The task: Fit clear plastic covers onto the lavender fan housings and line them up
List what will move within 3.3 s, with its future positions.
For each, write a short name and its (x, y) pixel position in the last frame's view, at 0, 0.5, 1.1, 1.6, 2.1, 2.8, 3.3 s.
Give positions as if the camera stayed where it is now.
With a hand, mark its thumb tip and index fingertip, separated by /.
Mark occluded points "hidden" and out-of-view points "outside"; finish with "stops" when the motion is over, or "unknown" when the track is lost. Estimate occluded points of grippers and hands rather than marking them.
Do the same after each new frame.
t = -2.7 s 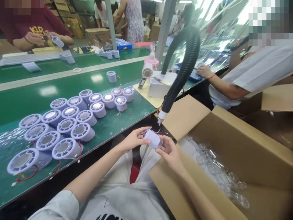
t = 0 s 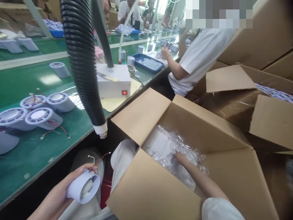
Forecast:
lavender fan housing: (84, 186) (83, 214) outside outside outside outside outside
clear plastic cover: hidden (122, 181) outside outside outside outside outside
left hand: (87, 165)/(93, 165) (109, 177)/(112, 185) outside/(104, 178) outside/(97, 174) outside/(88, 187) outside/(85, 195) outside/(84, 204)
right hand: (168, 151)/(169, 150) (138, 188)/(125, 170) (98, 190)/(110, 203) (104, 209)/(93, 192) outside/(91, 196) (94, 199)/(100, 200) (111, 178)/outside

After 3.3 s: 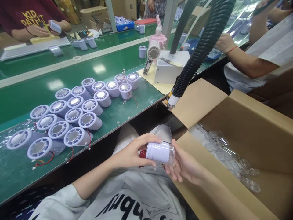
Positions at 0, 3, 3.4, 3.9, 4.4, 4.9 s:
lavender fan housing: (158, 152) (101, 60) stops
lavender fan housing: (125, 91) (138, 146) (145, 160) (151, 150) (156, 148) (157, 152)
clear plastic cover: (163, 153) (101, 62) stops
clear plastic cover: hidden hidden (159, 143) (159, 150) (161, 149) (162, 153)
left hand: (156, 168)/(162, 143) (135, 125)/(143, 142) (155, 153)/(155, 155) (155, 167)/(158, 141) (157, 162)/(160, 136) (156, 170)/(162, 139)

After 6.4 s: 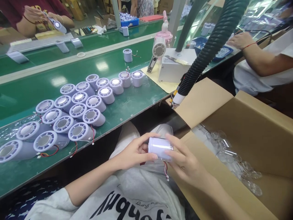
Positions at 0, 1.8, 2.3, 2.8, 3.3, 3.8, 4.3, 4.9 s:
lavender fan housing: (160, 149) (114, 55) stops
lavender fan housing: (137, 78) hidden (144, 86) (142, 139) (149, 152) (158, 148) (158, 149) (160, 155)
clear plastic cover: (163, 149) (114, 57) stops
clear plastic cover: hidden hidden hidden (221, 137) (165, 139) (165, 147) (164, 150) (166, 155)
left hand: (159, 159)/(162, 137) (145, 79)/(141, 76) (149, 93)/(145, 83) (147, 120)/(151, 128) (156, 146)/(160, 148) (160, 162)/(164, 139) (159, 160)/(160, 135) (158, 172)/(166, 141)

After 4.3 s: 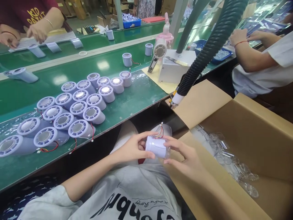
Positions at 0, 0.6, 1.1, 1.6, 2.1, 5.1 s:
lavender fan housing: (156, 147) (158, 152) (159, 152) (159, 153) (156, 149) (120, 49)
lavender fan housing: (125, 78) (125, 78) (125, 78) (125, 78) (125, 78) (139, 149)
clear plastic cover: (162, 149) (164, 153) (163, 154) (164, 154) (160, 151) (120, 51)
left hand: (157, 158)/(159, 134) (155, 170)/(164, 139) (155, 170)/(164, 139) (155, 169)/(164, 141) (156, 159)/(160, 137) (143, 135)/(148, 141)
right hand: (164, 158)/(163, 145) (168, 160)/(166, 144) (169, 145)/(165, 149) (168, 138)/(163, 160) (164, 165)/(165, 144) unknown

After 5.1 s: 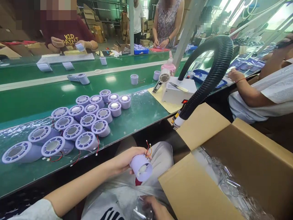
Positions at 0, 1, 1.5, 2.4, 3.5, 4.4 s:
lavender fan housing: (141, 167) (150, 167) (153, 166) (156, 169) (170, 138) (166, 162)
clear plastic cover: hidden (158, 168) (158, 168) (160, 170) (173, 140) (170, 164)
left hand: (147, 153)/(151, 160) (152, 185)/(156, 158) (153, 182)/(157, 153) (152, 186)/(161, 157) (168, 142)/(172, 128) (162, 176)/(167, 152)

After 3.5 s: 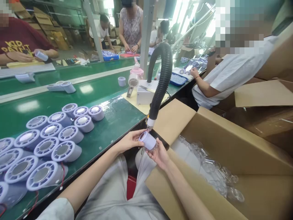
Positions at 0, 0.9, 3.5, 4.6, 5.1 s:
lavender fan housing: (148, 141) (142, 170) (121, 87) stops
lavender fan housing: (96, 112) (96, 112) (115, 159) (137, 171) (136, 172)
clear plastic cover: (150, 142) (146, 171) (121, 88) stops
left hand: (145, 146)/(148, 130) (140, 187)/(144, 157) (107, 143)/(119, 150) (138, 189)/(141, 159) (134, 193)/(138, 157)
right hand: (155, 139)/(145, 143) (156, 165)/(144, 170) unknown

